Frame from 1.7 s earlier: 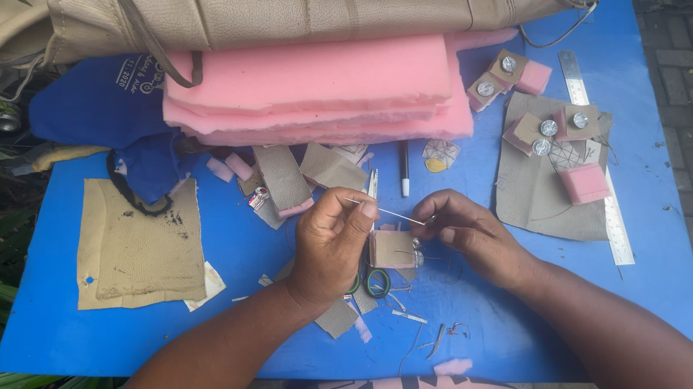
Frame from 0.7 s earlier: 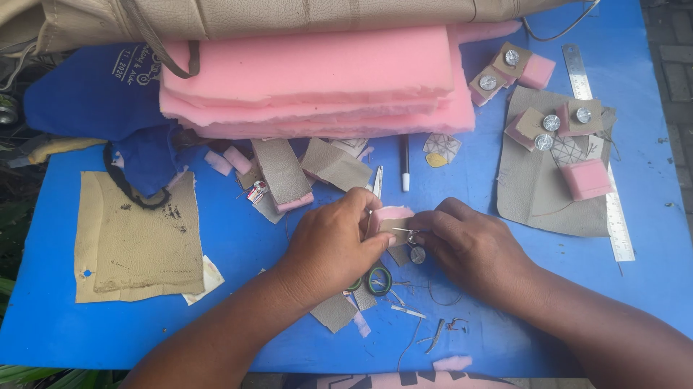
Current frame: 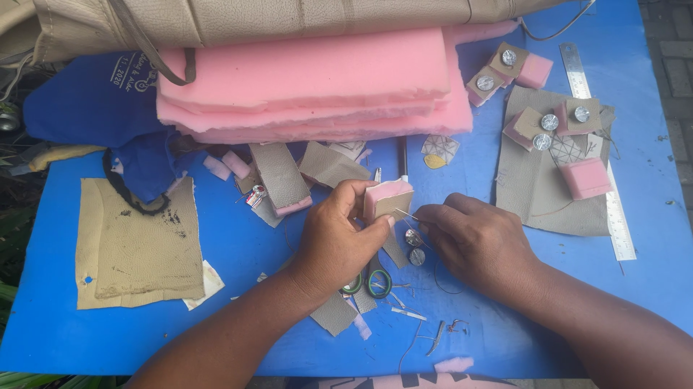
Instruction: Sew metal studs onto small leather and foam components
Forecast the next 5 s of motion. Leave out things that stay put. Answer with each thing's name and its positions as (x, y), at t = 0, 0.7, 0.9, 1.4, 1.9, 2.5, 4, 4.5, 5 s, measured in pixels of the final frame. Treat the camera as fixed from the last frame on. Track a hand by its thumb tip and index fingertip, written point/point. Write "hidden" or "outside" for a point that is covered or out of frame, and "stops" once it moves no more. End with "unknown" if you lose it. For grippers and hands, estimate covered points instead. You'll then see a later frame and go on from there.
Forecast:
long threaded needle: (409, 215) (409, 216) (409, 215) (409, 215) (426, 223) (439, 236) hidden hidden hidden
small leather and pink foam block: (389, 202) (388, 202) (389, 202) (390, 202) (412, 213) (425, 224) (418, 209) (422, 213) (425, 214)
left hand: (381, 219)/(373, 191) (383, 217)/(372, 202) (383, 217)/(372, 202) (386, 217)/(374, 201) (399, 216)/(406, 220) (411, 234)/(414, 234) (391, 219)/(404, 221) (400, 216)/(401, 217) (404, 216)/(405, 218)
right hand: (428, 215)/(422, 216) (424, 222)/(418, 223) (425, 222)/(419, 223) (423, 221)/(417, 222) (419, 220)/(409, 232) (430, 232)/(427, 237) (427, 233)/(418, 240) (421, 235)/(419, 245) (423, 235)/(425, 249)

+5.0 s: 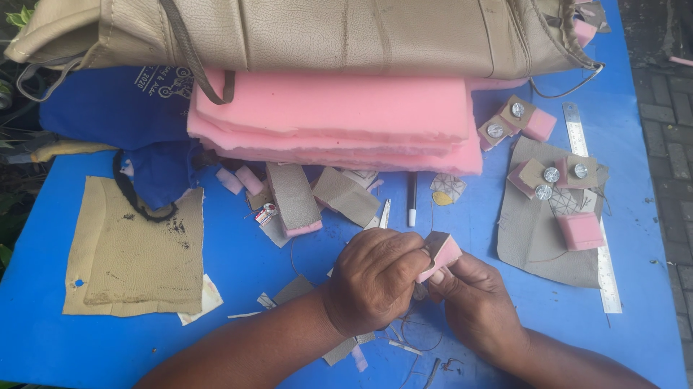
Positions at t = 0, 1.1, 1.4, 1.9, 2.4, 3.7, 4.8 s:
long threaded needle: hidden (460, 242) (446, 268) (423, 236) hidden (416, 241) hidden
small leather and pink foam block: (439, 254) (434, 221) (422, 246) (426, 256) (411, 252) (402, 222) (435, 246)
shiny round metal stud: hidden hidden hidden hidden hidden (436, 287) (437, 308)
left hand: (424, 258)/(425, 260) (401, 249)/(397, 212) (410, 255)/(414, 230) (420, 260)/(421, 240) (405, 252)/(411, 241) (390, 235)/(389, 216) (412, 248)/(423, 252)
right hand: (432, 274)/(433, 288) (443, 237)/(443, 239) (454, 233)/(442, 237) (440, 256)/(435, 227) (455, 234)/(434, 216) (424, 259)/(419, 257) (430, 264)/(422, 262)

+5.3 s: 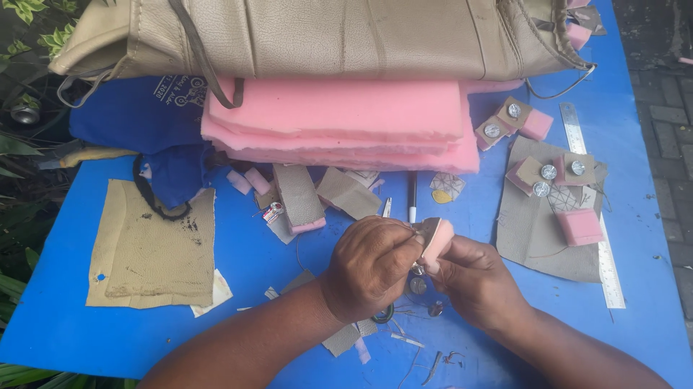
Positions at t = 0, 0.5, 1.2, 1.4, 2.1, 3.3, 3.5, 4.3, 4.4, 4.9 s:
long threaded needle: hidden hidden hidden (431, 226) (447, 229) (494, 169) (474, 177) (453, 196) (451, 199) (439, 210)
small leather and pink foam block: (433, 240) (422, 219) (436, 240) (432, 238) (446, 270) (446, 275) (440, 271) (414, 242) (416, 241) (415, 253)
shiny round metal stud: (435, 309) (417, 265) (418, 266) (417, 266) (423, 283) (419, 289) (418, 287) hidden hidden hidden
left hand: (415, 244)/(422, 244) (400, 221)/(407, 217) (418, 237)/(430, 247) (411, 234)/(420, 237) (434, 256)/(435, 261) (434, 269)/(441, 265) (426, 264)/(439, 258) (401, 235)/(413, 228) (403, 233)/(414, 227) (404, 242)/(416, 239)
right hand: (430, 265)/(425, 265) (426, 249)/(424, 243) (425, 250)/(420, 265) (424, 252)/(427, 249) (436, 232)/(430, 242) (486, 187)/(476, 185) (479, 186)/(470, 185) (428, 233)/(417, 226) (425, 242)/(414, 239) (444, 226)/(441, 231)

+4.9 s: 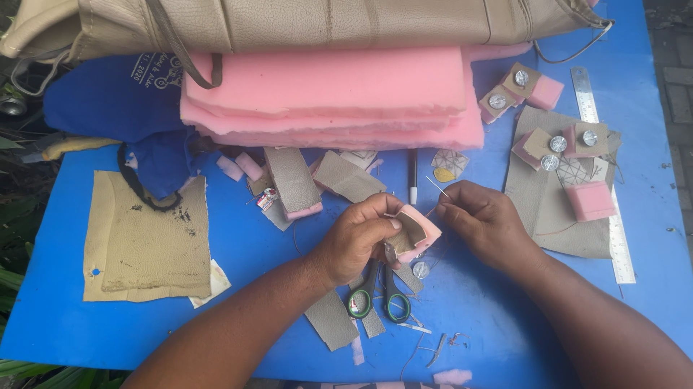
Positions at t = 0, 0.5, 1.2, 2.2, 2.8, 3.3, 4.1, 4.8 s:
small leather and pink foam block: (414, 234) (415, 236) (379, 203) (414, 229) (425, 247) (419, 266) (414, 258) (417, 255)
shiny round metal stud: hidden (408, 235) (369, 197) (408, 237) (409, 252) (411, 265) (410, 253) hidden
left hand: (403, 224)/(414, 220) (408, 235)/(413, 219) (369, 196)/(382, 191) (416, 235)/(409, 215) (419, 246)/(415, 255) (394, 262)/(427, 249) (408, 250)/(421, 237) (407, 272)/(422, 228)
right hand: (444, 205)/(442, 211) (440, 202)/(440, 202) (446, 203)/(444, 184) (443, 206)/(438, 212) (462, 240)/(446, 246) (448, 257)/(435, 264) (444, 239)/(440, 241) (463, 214)/(448, 216)

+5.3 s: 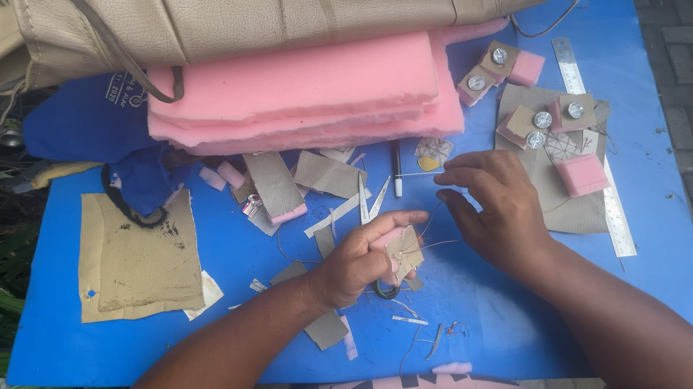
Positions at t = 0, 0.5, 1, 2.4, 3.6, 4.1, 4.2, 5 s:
small leather and pink foam block: (398, 254) (394, 251) (390, 246) (400, 254) (411, 239) (387, 224) (386, 227) (386, 231)
left hand: (391, 276)/(425, 223) (398, 262)/(420, 219) (395, 265)/(415, 214) (389, 253)/(420, 220) (394, 224)/(401, 233) (392, 245)/(394, 183) (386, 248)/(397, 194) (380, 224)/(379, 223)
right hand: (443, 189)/(434, 177) (413, 250)/(408, 248) (404, 262)/(404, 255) (420, 237)/(409, 241) (424, 245)/(411, 232) (433, 230)/(415, 204) (436, 226)/(423, 216) (441, 186)/(430, 182)

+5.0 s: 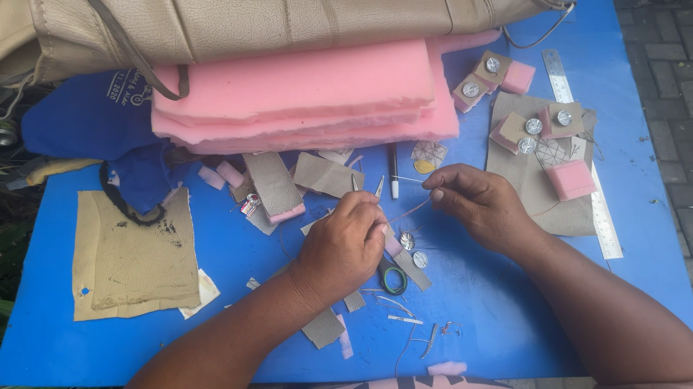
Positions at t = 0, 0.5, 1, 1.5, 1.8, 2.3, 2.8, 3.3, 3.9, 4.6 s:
small leather and pink foam block: (384, 232) (382, 233) (390, 255) (386, 251) (406, 232) (398, 220) (398, 223) (407, 216) (410, 215) (391, 231)
left hand: (378, 225)/(378, 224) (382, 245)/(390, 224) (403, 279)/(416, 233) (390, 269)/(398, 232) (391, 262)/(399, 220) (392, 233)/(385, 212) (388, 240)/(382, 230) (391, 237)/(385, 229) (399, 258)/(387, 217) (394, 243)/(388, 196)
right hand: (438, 189)/(427, 185) (411, 224)/(406, 220) (411, 256)/(414, 254) (412, 254)/(404, 250) (419, 235)/(409, 237) (417, 232)/(392, 210) (405, 241)/(399, 227) (416, 234)/(413, 219) (414, 242)/(420, 221) (419, 225)/(411, 213)

